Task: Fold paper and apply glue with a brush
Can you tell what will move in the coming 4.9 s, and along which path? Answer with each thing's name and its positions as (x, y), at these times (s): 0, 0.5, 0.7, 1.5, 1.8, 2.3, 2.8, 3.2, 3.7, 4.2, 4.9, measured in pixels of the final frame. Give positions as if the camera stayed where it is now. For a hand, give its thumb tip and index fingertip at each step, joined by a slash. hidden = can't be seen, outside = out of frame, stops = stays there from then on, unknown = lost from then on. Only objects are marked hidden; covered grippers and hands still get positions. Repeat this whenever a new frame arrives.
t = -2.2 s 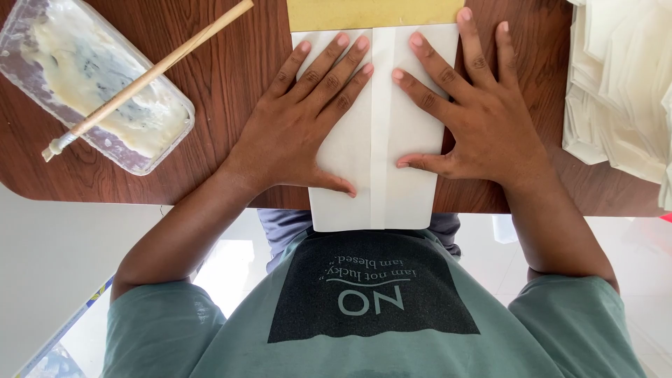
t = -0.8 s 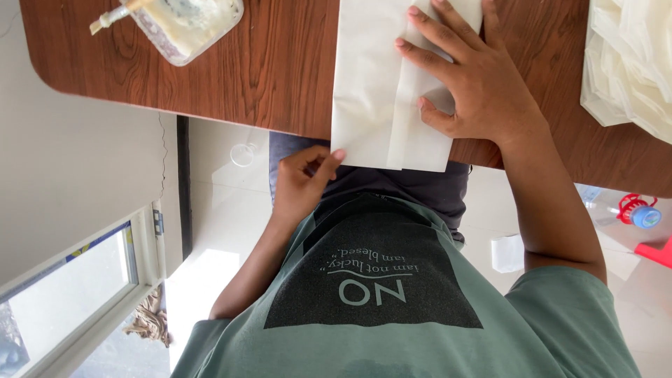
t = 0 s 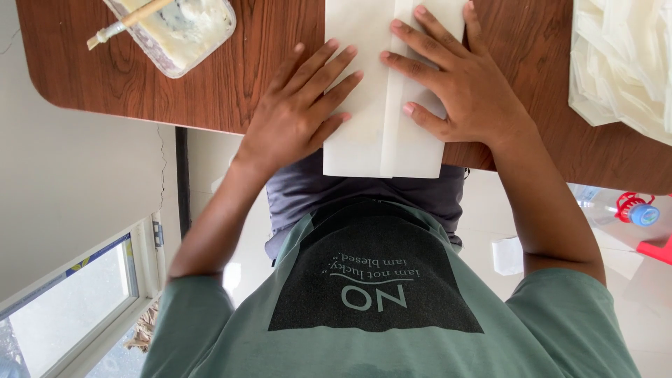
left hand: (350, 109)/(361, 73) (371, 116)/(383, 9) (373, 113)/(384, 3) (375, 114)/outside (373, 114)/outside (378, 48)/outside (382, 24)/outside (389, 19)/outside (373, 115)/outside (372, 119)/outside (370, 120)/(396, 1)
right hand: (407, 106)/(384, 57) (439, 37)/outside (413, 61)/outside (399, 72)/(407, 4) (399, 82)/(402, 13) (398, 89)/(402, 15) (364, 146)/(378, 75) (420, 168)/(395, 144) (452, 95)/(455, 45) (419, 101)/(434, 42) (413, 65)/(422, 13)

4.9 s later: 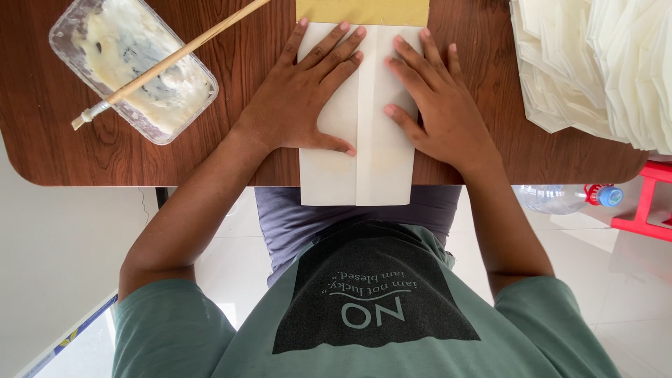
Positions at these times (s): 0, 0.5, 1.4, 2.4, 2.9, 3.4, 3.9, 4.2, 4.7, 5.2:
wooden-handled glue brush: (173, 59) (173, 59) (173, 59) (318, 148) (383, 188) (458, 169) (366, 70) (325, 125) (341, 87) (332, 93)
clear plastic tub of glue: (133, 65) (133, 65) (133, 65) (133, 65) (133, 65) (142, 80) (195, 113) stops
folded white paper sheet: (358, 113) (357, 113) (363, 104) (400, 93) stops
left hand: (356, 157)/(363, 52) (347, 180)/(361, 54) (339, 180)/(359, 53) unknown
right hand: (387, 105)/(388, 61) (370, 136)/(362, 73) (405, 185)/(399, 178) (400, 226)/(402, 222) (288, 233)/(290, 214) (397, 196)/(412, 185) (230, 116)/(236, 105) (215, 134)/(218, 123) (219, 116)/(223, 113) (209, 97)/(210, 92)

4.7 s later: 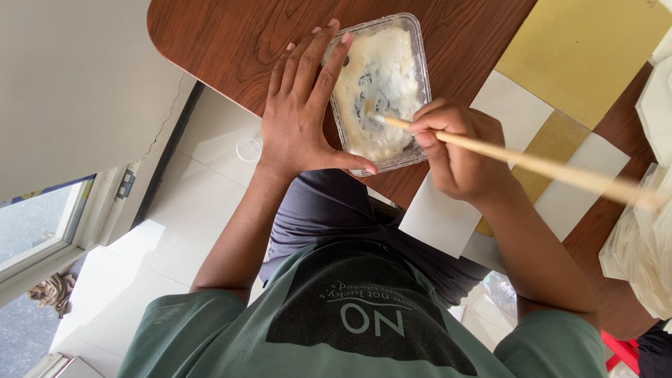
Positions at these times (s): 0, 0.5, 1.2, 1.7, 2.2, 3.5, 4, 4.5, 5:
wooden-handled glue brush: (496, 151) (481, 150) (456, 167) (458, 166) (500, 138) (511, 162) (533, 143) (648, 81) outside
clear plastic tub of glue: (379, 94) (379, 95) (380, 95) (379, 94) (380, 93) (378, 95) (378, 94) (383, 67) (369, 49)
left hand: (383, 177)/(345, 41) (384, 178)/(346, 42) (385, 178)/(345, 42) (385, 177)/(344, 43) (385, 177)/(343, 41) (382, 181)/(346, 45) (377, 198)/(365, 68) (393, 165)/(363, 38) (473, 199)/(524, 130)
right hand: (423, 128)/(419, 124) (432, 109)/(426, 102) (417, 122)/(417, 116) (411, 133)/(409, 124) (423, 132)/(418, 128) (452, 121)/(445, 110) (479, 126)/(468, 116) outside outside

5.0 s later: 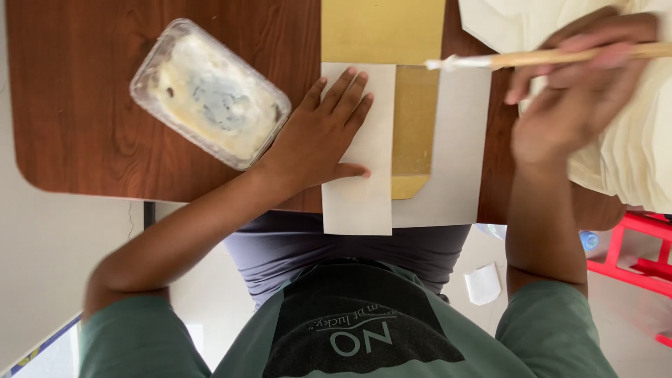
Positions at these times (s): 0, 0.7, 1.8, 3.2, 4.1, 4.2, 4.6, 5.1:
wooden-handled glue brush: (567, 56) (529, 126) (496, 119) (467, 146) (504, 134) (500, 159) (455, 80) (496, 126)
left hand: (370, 171)/(370, 92) (363, 192)/(375, 91) stops
right hand: (625, 46)/(570, 44) (463, 103)/(444, 98) (439, 91)/(433, 89) (424, 107)/(423, 96) (453, 103)/(441, 100) (450, 130)/(436, 124) (444, 94)/(425, 113) (445, 100)/(437, 98)

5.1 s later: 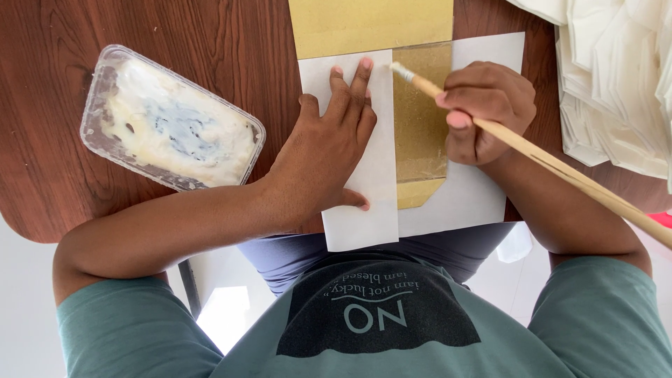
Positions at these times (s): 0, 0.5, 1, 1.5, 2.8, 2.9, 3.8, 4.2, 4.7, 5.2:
wooden-handled glue brush: (520, 144) (463, 68) (519, 175) (484, 91) (523, 58) (522, 56) (459, 63) (527, 75) (517, 212) (480, 77)
right hand: (449, 113)/(441, 104) (445, 77)/(427, 104) (452, 131)/(441, 122) (436, 124)/(423, 139) (473, 66)/(447, 74) (467, 63)/(447, 66) (446, 73)/(426, 100) (459, 71)/(442, 70) (425, 172)/(421, 151) (432, 104)/(417, 116)

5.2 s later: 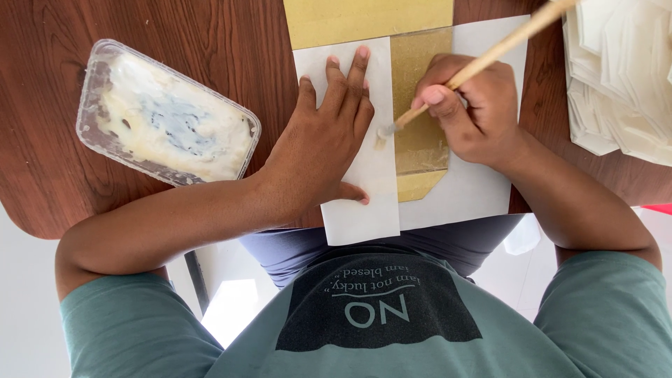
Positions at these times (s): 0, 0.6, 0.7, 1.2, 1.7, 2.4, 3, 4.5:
wooden-handled glue brush: (481, 63) (505, 102) (459, 66) (597, 90) (580, 56) (311, 189) (285, 219) (311, 241)
clear plastic tub of glue: (168, 116) (168, 116) (168, 116) (168, 116) (168, 116) (237, 158) (233, 162) (229, 163)
left hand: (366, 199)/(358, 86) (367, 200)/(357, 88) (366, 199)/(357, 88) (367, 203)/(358, 94) (205, 193)/(32, 161) (229, 237)/(122, 170) (227, 238)/(115, 170) (242, 266)/(117, 170)
right hand: (430, 93)/(415, 106) (436, 129)/(423, 143) (444, 84)/(423, 109) (493, 63)/(479, 65) (564, 48)/(556, 11) (234, 202)/(243, 188) (220, 212)/(235, 194) (239, 238)/(248, 222)

